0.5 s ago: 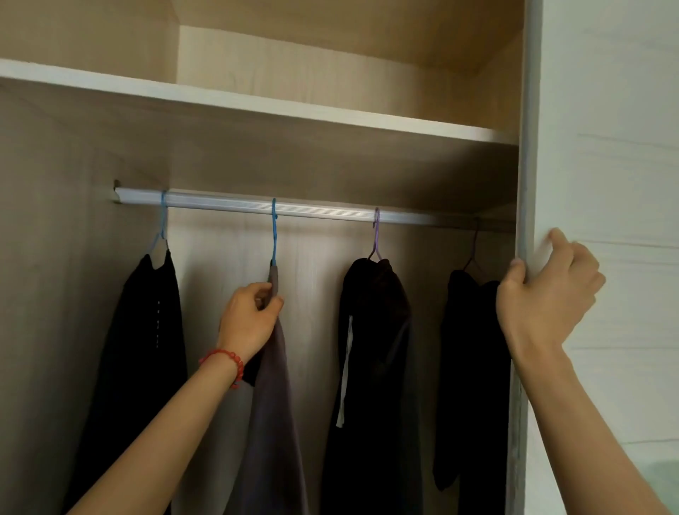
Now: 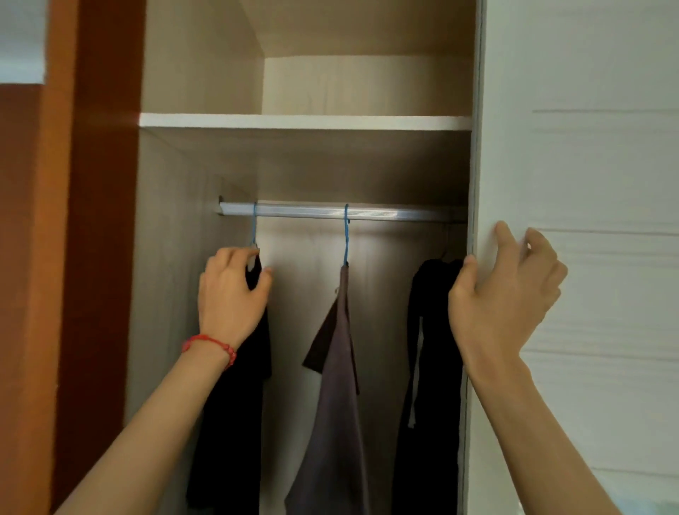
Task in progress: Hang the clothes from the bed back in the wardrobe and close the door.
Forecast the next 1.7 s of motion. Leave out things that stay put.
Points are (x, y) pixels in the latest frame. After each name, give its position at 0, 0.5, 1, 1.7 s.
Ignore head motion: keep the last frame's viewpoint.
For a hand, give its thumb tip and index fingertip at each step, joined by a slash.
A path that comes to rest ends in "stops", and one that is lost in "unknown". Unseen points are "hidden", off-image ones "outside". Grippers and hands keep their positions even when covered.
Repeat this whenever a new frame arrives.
white sliding wardrobe door: (584, 250) (425, 233) (317, 232) (263, 238)
left hand: (265, 266)/(255, 251) (110, 247)/(96, 216) (69, 261)/(28, 227) (54, 265)/(26, 233)
right hand: (472, 258)/(502, 225) (299, 261)/(315, 233) (161, 277)/(174, 238) (94, 279)/(105, 242)

